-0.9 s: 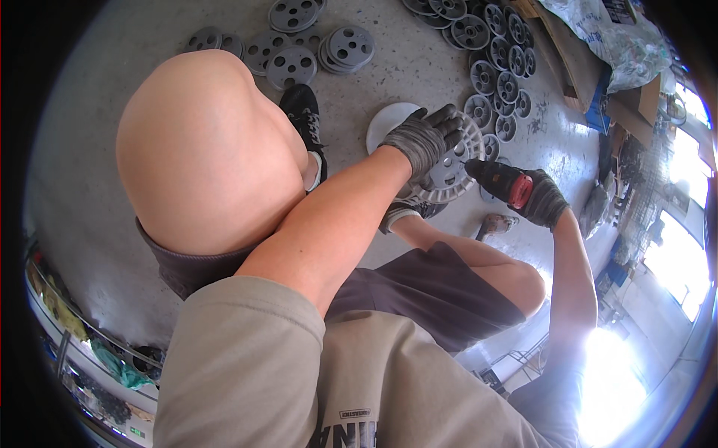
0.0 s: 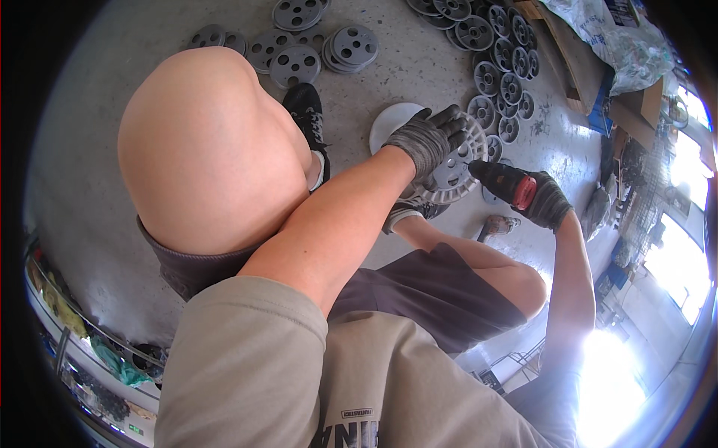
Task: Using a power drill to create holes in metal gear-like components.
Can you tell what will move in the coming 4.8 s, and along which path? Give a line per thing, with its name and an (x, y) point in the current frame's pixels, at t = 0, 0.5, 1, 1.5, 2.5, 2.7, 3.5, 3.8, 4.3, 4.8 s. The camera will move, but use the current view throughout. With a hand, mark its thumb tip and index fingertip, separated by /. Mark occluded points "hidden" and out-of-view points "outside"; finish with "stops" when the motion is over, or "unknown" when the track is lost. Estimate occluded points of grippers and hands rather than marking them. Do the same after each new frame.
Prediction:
right hand: (511, 192)/(507, 182) (509, 203)/(503, 188) (503, 205)/(498, 181) (498, 205)/(502, 183) (495, 207)/(498, 183) (496, 206)/(497, 182) (497, 206)/(494, 179) (496, 206)/(495, 182) stops

